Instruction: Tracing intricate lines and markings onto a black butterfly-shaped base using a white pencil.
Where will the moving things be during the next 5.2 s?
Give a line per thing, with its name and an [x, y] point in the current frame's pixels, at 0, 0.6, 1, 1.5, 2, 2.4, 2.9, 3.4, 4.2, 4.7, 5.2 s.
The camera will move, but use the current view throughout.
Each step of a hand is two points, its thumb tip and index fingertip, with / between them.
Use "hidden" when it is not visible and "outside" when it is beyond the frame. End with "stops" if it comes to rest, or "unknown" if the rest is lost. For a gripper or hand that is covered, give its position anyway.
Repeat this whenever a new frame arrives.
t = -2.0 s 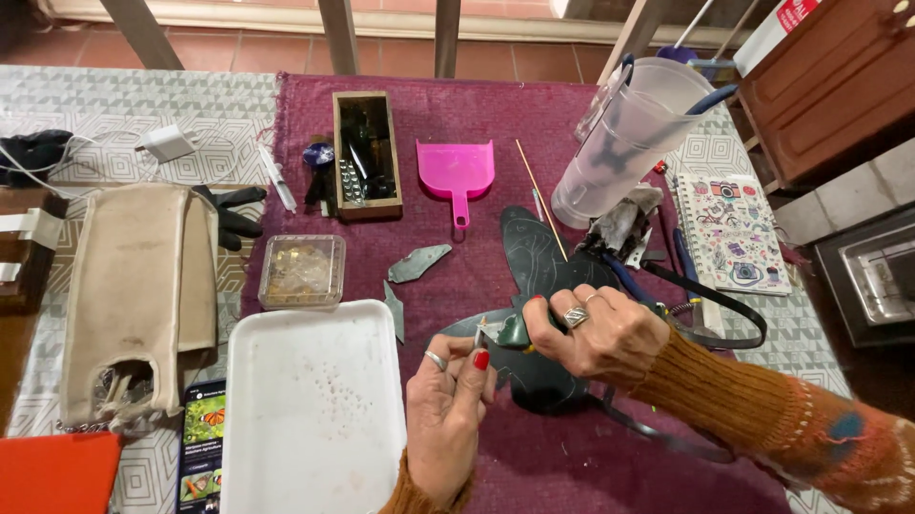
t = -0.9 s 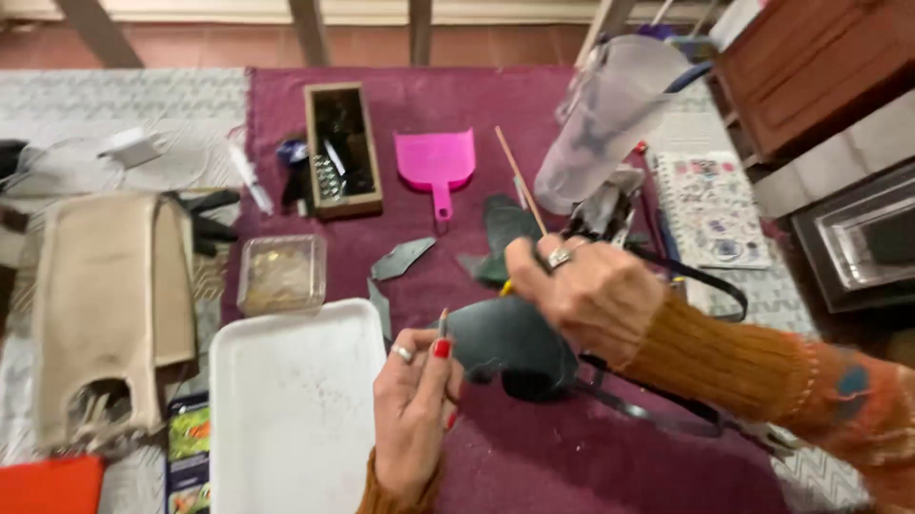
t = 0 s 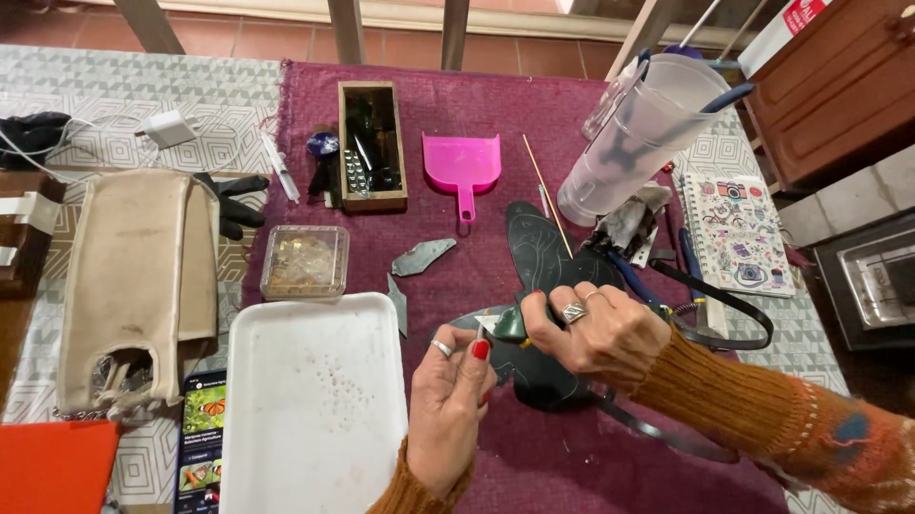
white pencil: [479, 336] [471, 342] [480, 332] [488, 339] [488, 341] [481, 343] [489, 342] [492, 344] [483, 345] [500, 347] [480, 350]
green and yellow utility knife: [512, 324] [615, 246] [514, 336] [519, 338] [526, 314] [535, 341] [528, 345] [523, 342] [552, 293] [533, 348] [636, 279]
left hand: [482, 346]/[486, 349] [473, 354]/[478, 361] [479, 345]/[492, 349] [492, 351]/[500, 356] [494, 362]/[500, 374] [476, 354]/[486, 365] [491, 357]/[498, 354] [496, 360]/[498, 355] [480, 366]/[484, 367] [497, 361]/[507, 367] [486, 367]/[495, 376]
right hand: [542, 314]/[543, 295] [634, 231]/[640, 210] [542, 344]/[537, 307] [547, 338]/[546, 305] [572, 294]/[571, 276] [565, 334]/[554, 303] [562, 346]/[547, 315] [558, 344]/[546, 312] [600, 282]/[595, 261] [559, 349]/[553, 320] [627, 281]/[635, 245]

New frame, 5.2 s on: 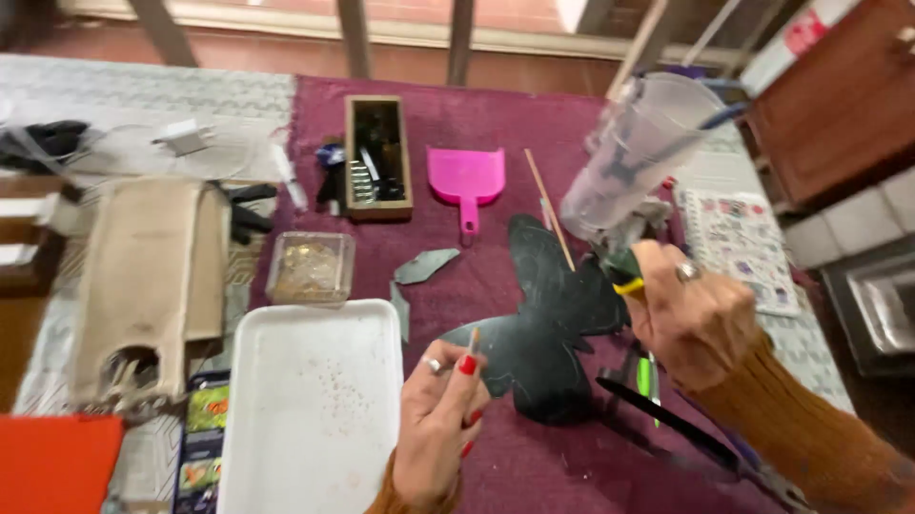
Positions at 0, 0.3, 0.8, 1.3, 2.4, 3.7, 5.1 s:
white pencil: [472, 347] [491, 347] [493, 346] [495, 346] [501, 349] [500, 346] [535, 390]
green and yellow utility knife: [623, 270] [541, 338] [527, 346] [531, 326] [533, 347] [541, 335] [628, 194]
left hand: [478, 364]/[488, 372] [481, 355]/[499, 373] [494, 357]/[506, 359] [503, 377]/[506, 387] [503, 363]/[508, 366] [501, 374]/[515, 393] [492, 388]/[504, 409]
right hand: [615, 272]/[621, 236] [563, 331]/[555, 304] [554, 349]/[544, 317] [574, 301]/[572, 272] [553, 345]/[551, 317] [578, 310]/[576, 286] [632, 265]/[633, 233]

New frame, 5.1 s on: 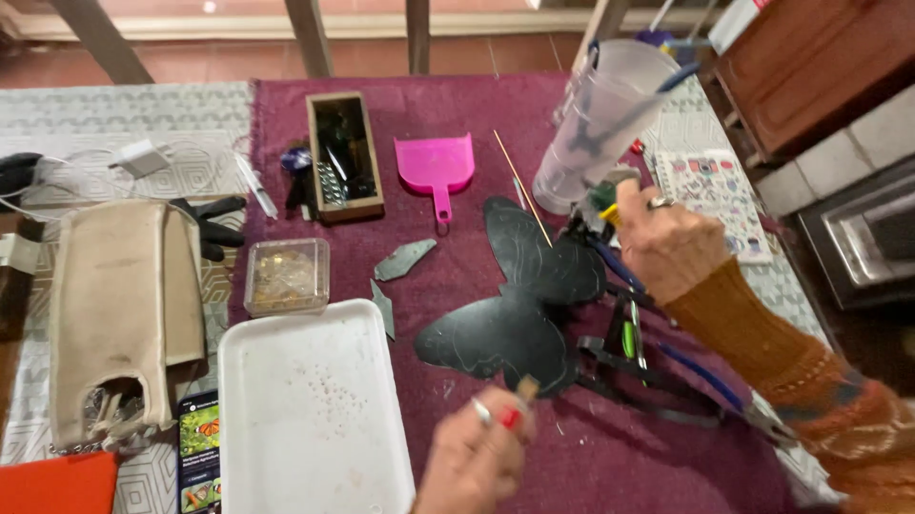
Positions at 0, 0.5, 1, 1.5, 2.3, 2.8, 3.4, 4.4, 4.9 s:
white pencil: [523, 395] [474, 340] [408, 340] [425, 372] [603, 327] [525, 191] [513, 190] [517, 342] [493, 406]
green and yellow utility knife: [605, 200] [546, 216] [501, 162] [497, 196] [517, 228] [503, 189] [501, 178] stops
left hand: [481, 395]/[494, 416] [478, 353]/[479, 340] [409, 353]/[407, 319] [367, 356]/[376, 347] [543, 445]/[557, 463] [586, 467]/[565, 466] [574, 468]/[554, 466] [616, 477]/[598, 477] [553, 426]/[532, 422]
right hand: [613, 268]/[613, 237] [538, 236]/[552, 217] [502, 187]/[510, 152] [500, 220]/[494, 180] [569, 333]/[565, 319] [519, 229]/[521, 208] [501, 195]/[501, 173] [494, 344]/[496, 340] [472, 398]/[479, 390]

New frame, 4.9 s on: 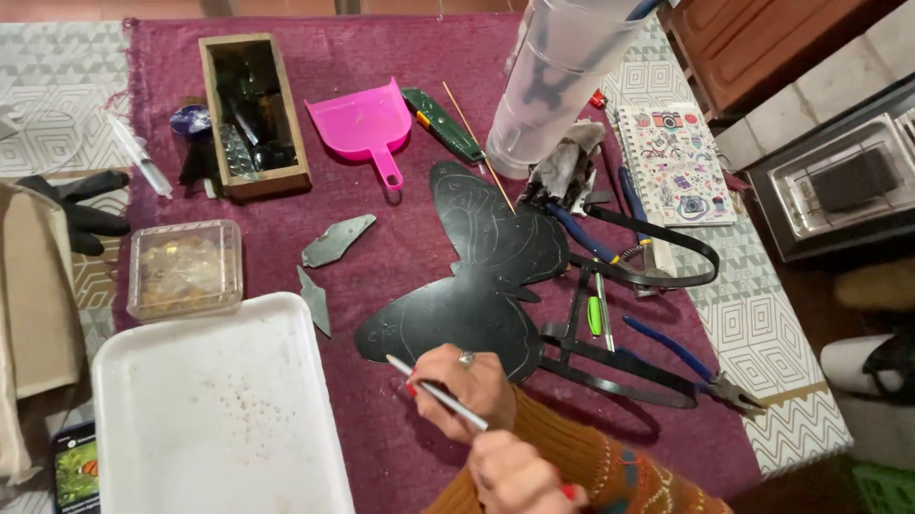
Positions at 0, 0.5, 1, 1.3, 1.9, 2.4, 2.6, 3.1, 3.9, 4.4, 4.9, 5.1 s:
white pencil: [437, 393] [465, 351] [502, 304] [548, 272] [513, 284] [438, 373] [443, 363] [444, 350] [465, 345] [483, 324] [451, 296] [447, 309]
left hand: [506, 409]/[482, 407] [548, 453]/[571, 438] [576, 469]/[594, 455] [571, 464]/[589, 446] [576, 461]/[593, 436] [586, 474]/[588, 453] [586, 466]/[584, 449] [568, 474]/[581, 446] [564, 478]/[590, 450] [572, 469]/[589, 449] stops
right hand: [414, 385]/[420, 377] [451, 353]/[456, 343] [504, 302]/[491, 291] [551, 263]/[532, 253] [495, 283]/[491, 273] [431, 359]/[423, 348] [432, 361]/[423, 345] [446, 347]/[437, 332] [455, 342]/[446, 340] [473, 323]/[467, 321] [441, 296]/[444, 306] [435, 306]/[442, 317]

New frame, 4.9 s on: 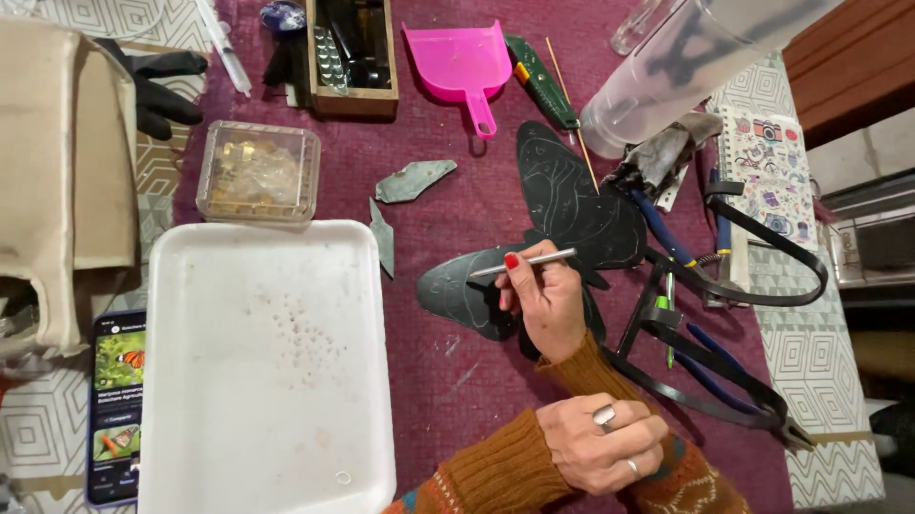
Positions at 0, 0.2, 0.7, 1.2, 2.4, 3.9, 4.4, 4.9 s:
white pencil: [522, 263] [515, 275] [511, 281] [510, 282] [541, 267] [547, 262] [525, 267] [530, 265]
right hand: [511, 261]/[511, 272] [503, 269]/[506, 282] [497, 277]/[502, 288] [495, 278]/[498, 288] [528, 261]/[534, 281] [538, 254]/[538, 264] [508, 263]/[512, 272] [513, 257]/[519, 272]

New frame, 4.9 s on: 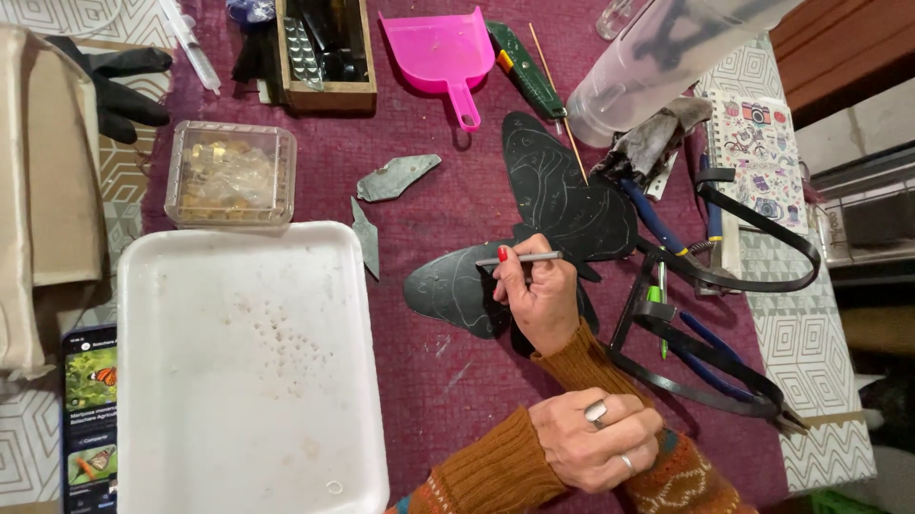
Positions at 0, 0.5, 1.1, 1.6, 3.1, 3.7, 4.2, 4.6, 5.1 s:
white pencil: [519, 258] [522, 259] [531, 257] [532, 255] [542, 245] [548, 245] [615, 239] [550, 280] [510, 292]
right hand: [501, 251]/[508, 266] [507, 249]/[512, 263] [517, 247]/[520, 262] [517, 246]/[521, 260] [529, 237]/[532, 253] [541, 236]/[541, 252] [607, 233]/[599, 224] [534, 276]/[538, 279] [495, 289]/[496, 293]

